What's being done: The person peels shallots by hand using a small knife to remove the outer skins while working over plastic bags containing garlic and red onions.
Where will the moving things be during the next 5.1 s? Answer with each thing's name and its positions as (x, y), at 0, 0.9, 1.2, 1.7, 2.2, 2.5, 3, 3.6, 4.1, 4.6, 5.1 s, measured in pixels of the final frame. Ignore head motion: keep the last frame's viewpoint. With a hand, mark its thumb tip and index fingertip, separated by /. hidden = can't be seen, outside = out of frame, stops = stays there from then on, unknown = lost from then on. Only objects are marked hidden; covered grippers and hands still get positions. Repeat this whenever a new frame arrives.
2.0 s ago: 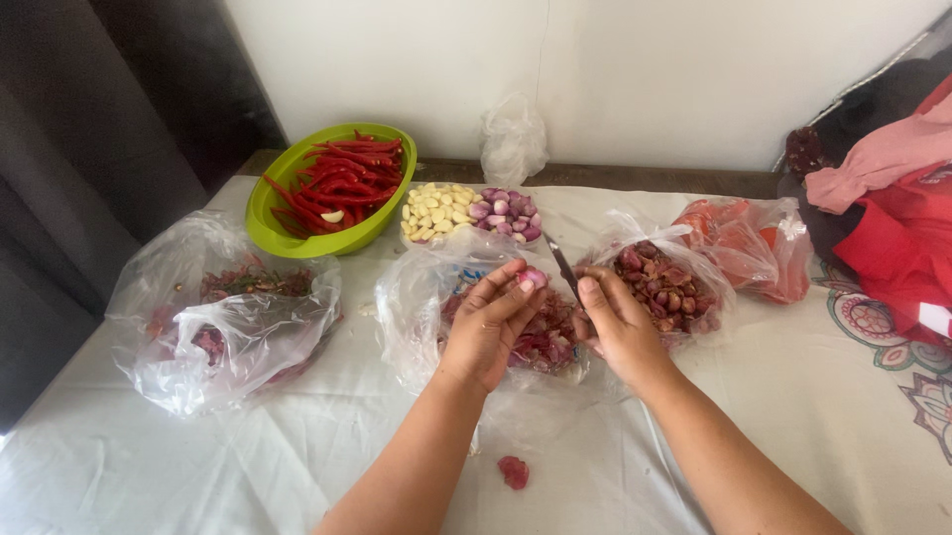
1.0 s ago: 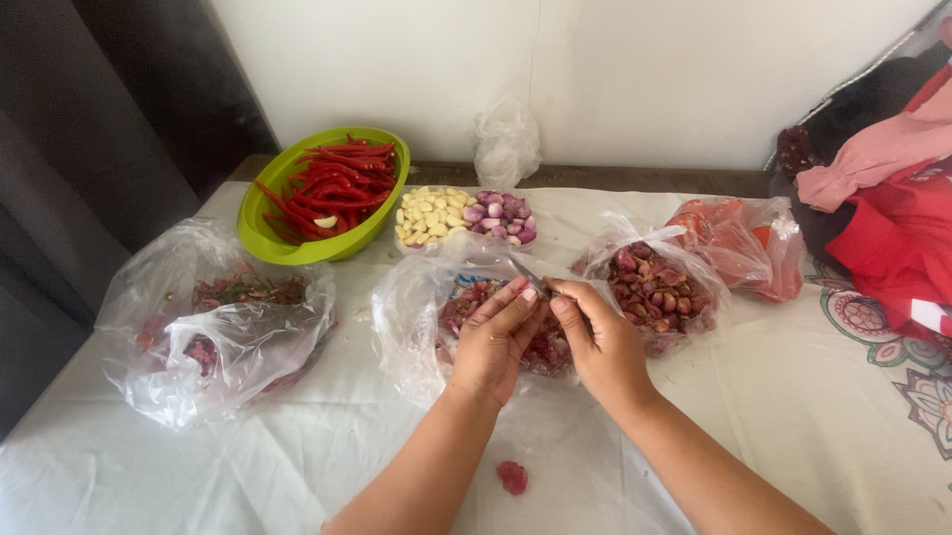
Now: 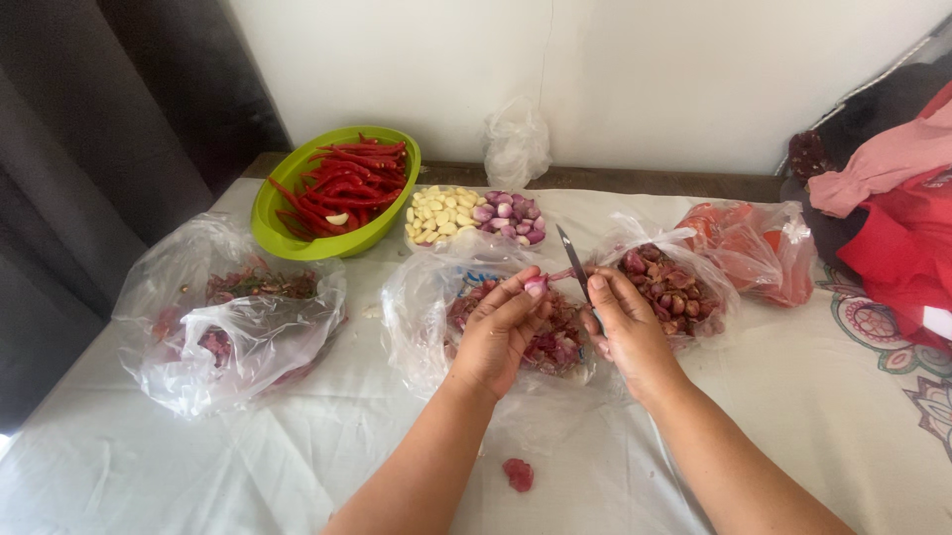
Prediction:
small knife with light blue handle: (582, 282) (552, 287) (567, 287) (584, 313) (582, 313) (579, 310) (592, 309) (570, 298) (609, 306) (712, 250) (689, 264)
small purple shallot: (535, 284) (546, 292) (556, 299) (539, 289) (544, 286) (544, 288) (538, 293) (519, 262) hidden hidden hidden
left hand: (531, 291)/(536, 272) (542, 295)/(541, 281) (559, 306)/(554, 286) (534, 298)/(532, 272) (536, 297)/(537, 266) (542, 293)/(539, 272) (527, 296)/(528, 265) (521, 268)/(506, 233) (503, 203)/(504, 173) (506, 201)/(505, 180) (607, 269)/(629, 252)
right hand: (596, 278)/(576, 278) (568, 300)/(565, 286) (583, 288)/(561, 293) (588, 280)/(574, 299) (587, 284)/(571, 292) (585, 284)/(575, 295) (596, 277)/(588, 295) (578, 299)/(573, 302) (621, 281)/(598, 292) (719, 246)/(690, 265) (674, 268)/(679, 266)

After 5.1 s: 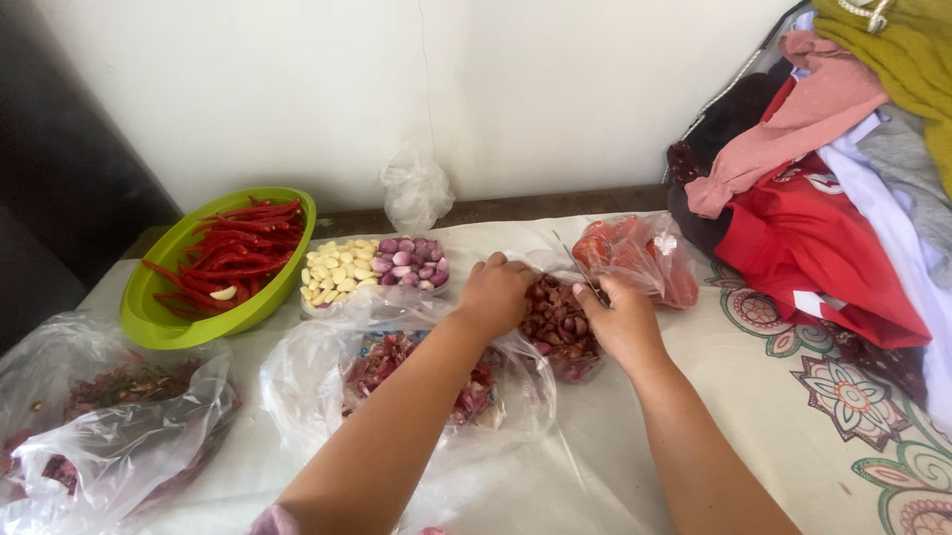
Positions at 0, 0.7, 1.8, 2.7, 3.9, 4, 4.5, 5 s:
small knife with light blue handle: (591, 281) (577, 284) (558, 293) (530, 320) (535, 316) (537, 316) (553, 307) (519, 324)
tiny pink shallot: hidden (534, 285) (525, 303) (505, 325) (504, 320) (504, 311) (513, 309) (480, 332)
left hand: (518, 297)/(536, 276) (546, 298)/(546, 276) (513, 313)/(519, 311) (496, 323)/(498, 328) (501, 328)/(497, 319) (491, 319)/(489, 312) (506, 328)/(502, 305) (470, 345)/(476, 335)
right hand: (576, 287)/(583, 283) (554, 280)/(552, 289) (544, 289)/(537, 310) (516, 332)/(509, 332) (514, 320)/(509, 322) (517, 320)/(507, 314) (525, 309)/(525, 300) (498, 339)/(496, 331)

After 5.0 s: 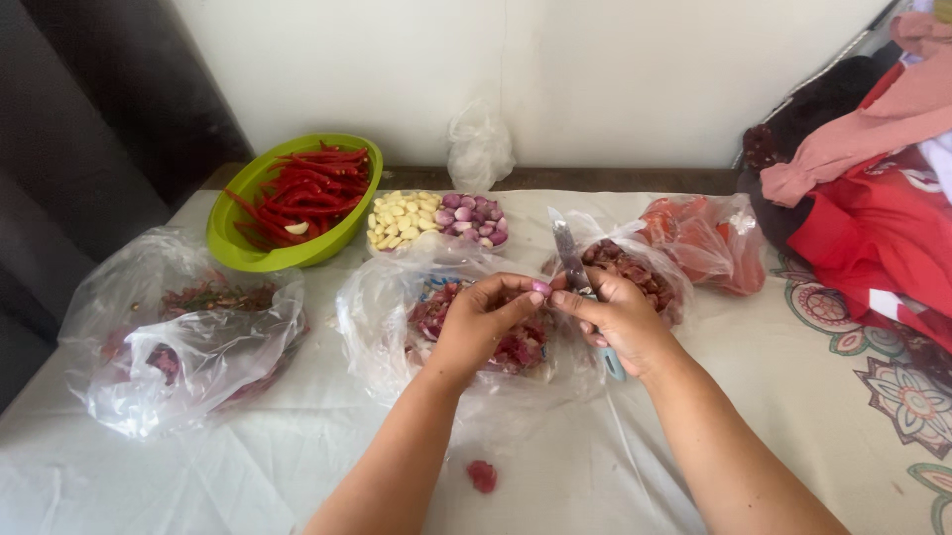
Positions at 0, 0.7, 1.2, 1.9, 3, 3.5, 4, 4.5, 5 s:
small knife with light blue handle: (582, 285) (553, 295) (519, 291) (541, 300) (537, 287) (534, 280) (489, 298) (511, 226) (488, 198)
tiny pink shallot: (543, 288) (520, 303) (512, 296) (519, 299) hidden hidden hidden (495, 247) hidden
purple shallot clove: hidden hidden hidden hidden (470, 302) (459, 277) (440, 265) (430, 265) (442, 265)
left hand: (534, 299)/(539, 291) (517, 309)/(516, 298) (509, 301)/(505, 294) (514, 306)/(514, 293) (496, 304)/(482, 277) (458, 292)/(462, 259) (436, 279)/(438, 248) (431, 276)/(430, 249) (449, 281)/(438, 241)
right hand: (560, 297)/(557, 290) (531, 307)/(527, 301) (533, 303)/(519, 293) (548, 281)/(535, 297) (546, 287)/(530, 295) (539, 290)/(530, 292) (478, 315)/(482, 289) (495, 243)/(494, 247) (476, 213)/(486, 214)

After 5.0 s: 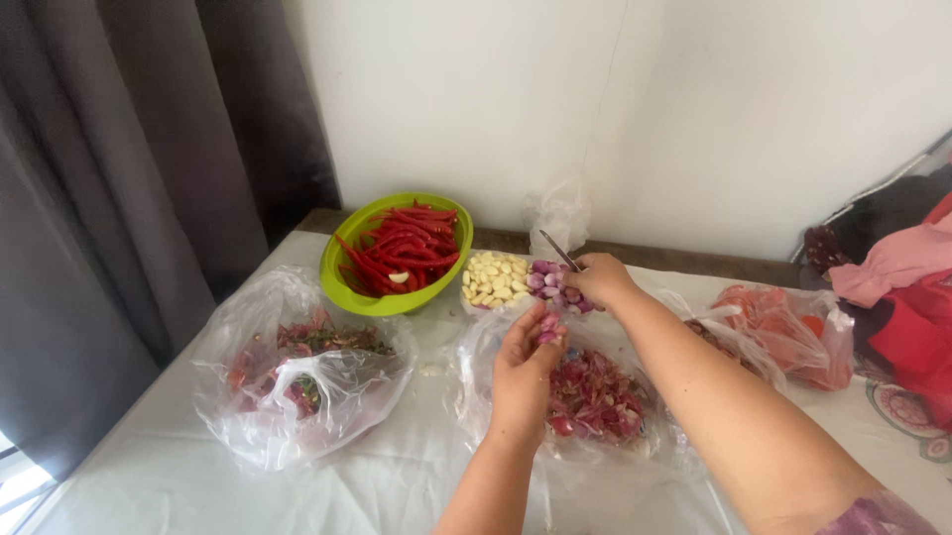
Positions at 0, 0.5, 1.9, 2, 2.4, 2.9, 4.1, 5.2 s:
small knife with light blue handle: (571, 265) (613, 351) (616, 351) (618, 353) (611, 346) (635, 365) (639, 371) (608, 358)
purple shallot clove: (549, 325) (566, 334) (595, 355) (597, 358) (603, 363) (611, 351) (612, 360) (578, 351)
left hand: (558, 342)/(544, 303) (577, 344)/(544, 294) (596, 363)/(591, 353) (600, 365)/(594, 356) (603, 371)/(600, 354) (604, 361)/(596, 344) (606, 378)/(600, 358) (584, 364)/(572, 330)
right hand: (560, 278)/(566, 279) (614, 324)/(589, 332) (614, 363)/(610, 348) (617, 362)/(611, 348) (626, 348)/(608, 355) (644, 336)/(626, 363) (641, 339)/(630, 365) (611, 368)/(593, 342)

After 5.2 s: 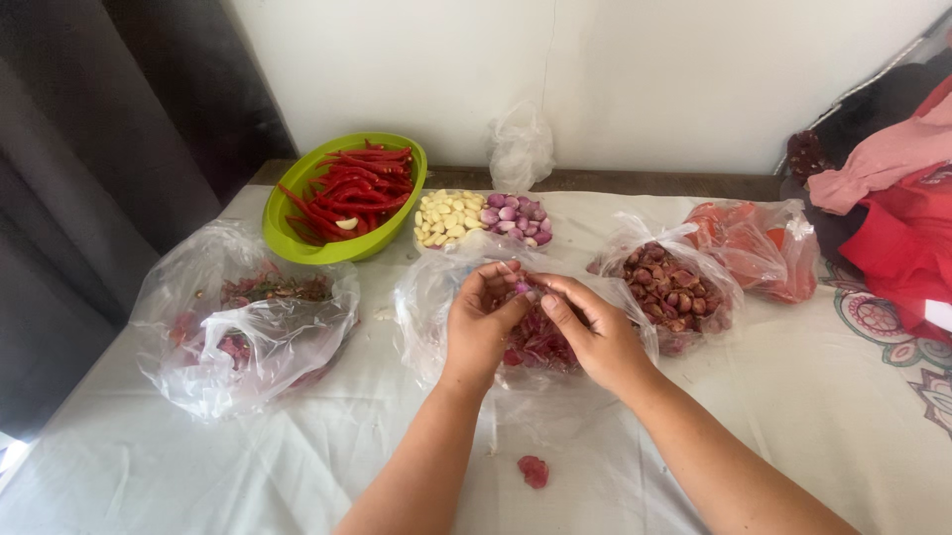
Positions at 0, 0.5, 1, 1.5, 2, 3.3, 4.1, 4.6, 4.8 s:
small knife with light blue handle: (547, 291) (543, 291) (552, 286) (576, 300) (583, 299) (566, 280) (586, 275) (543, 297) (546, 290)
left hand: (528, 299)/(517, 267) (534, 301)/(516, 259) (532, 295)/(511, 258) (514, 285)/(499, 249) (516, 284)/(515, 260) (518, 291)/(515, 258) (513, 287)/(508, 255) (518, 287)/(515, 264) (522, 287)/(517, 265)
right hand: (548, 301)/(535, 277) (553, 302)/(538, 279) (559, 290)/(544, 283) (576, 277)/(559, 280) (587, 272)/(567, 267) (576, 281)/(555, 270) (592, 272)/(576, 259) (549, 306)/(539, 280) (552, 301)/(541, 277)

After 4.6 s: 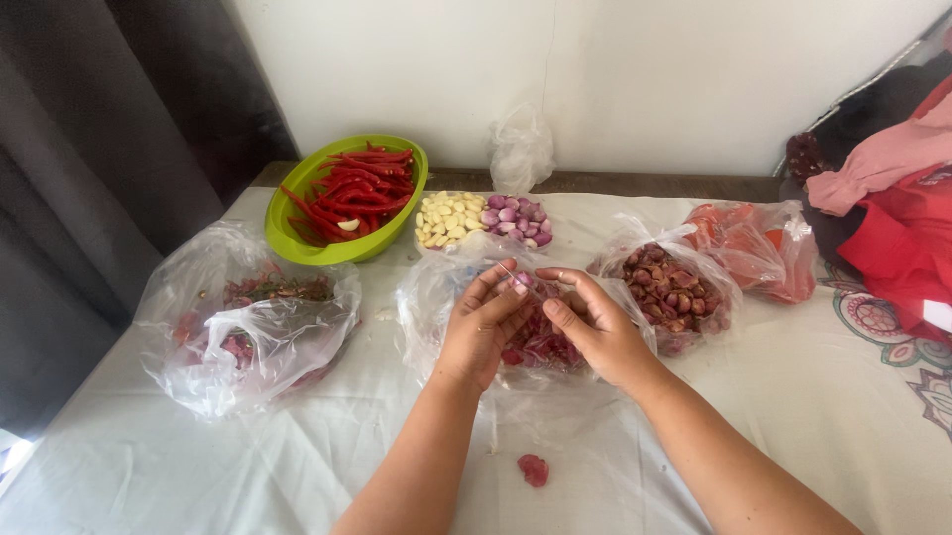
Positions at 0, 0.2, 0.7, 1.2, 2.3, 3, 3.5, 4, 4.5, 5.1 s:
small knife with light blue handle: (541, 297) (544, 291) (570, 279) (630, 285) (637, 277) (622, 284) (665, 258) (625, 272) (713, 264) (666, 276)
reddish-brown unpeeled shallot: hidden hidden hidden hidden hidden hidden (638, 260) (582, 287) (676, 247) (623, 263)
left hand: (517, 288)/(514, 264) (521, 288)/(516, 266) (517, 290)/(514, 263) (517, 229)/(507, 200) (605, 247)/(607, 228) (547, 280)/(547, 260) (565, 287)/(561, 264) (568, 297)/(568, 281) (632, 280)/(635, 247) (624, 272)/(621, 252)
right hand: (548, 307)/(538, 280) (550, 301)/(539, 277) (578, 284)/(560, 281) (633, 260)/(615, 268) (640, 290)/(643, 267) (625, 302)/(631, 279) (636, 269)/(637, 261) (599, 283)/(597, 277) (677, 251)/(675, 251) (635, 274)/(630, 268)

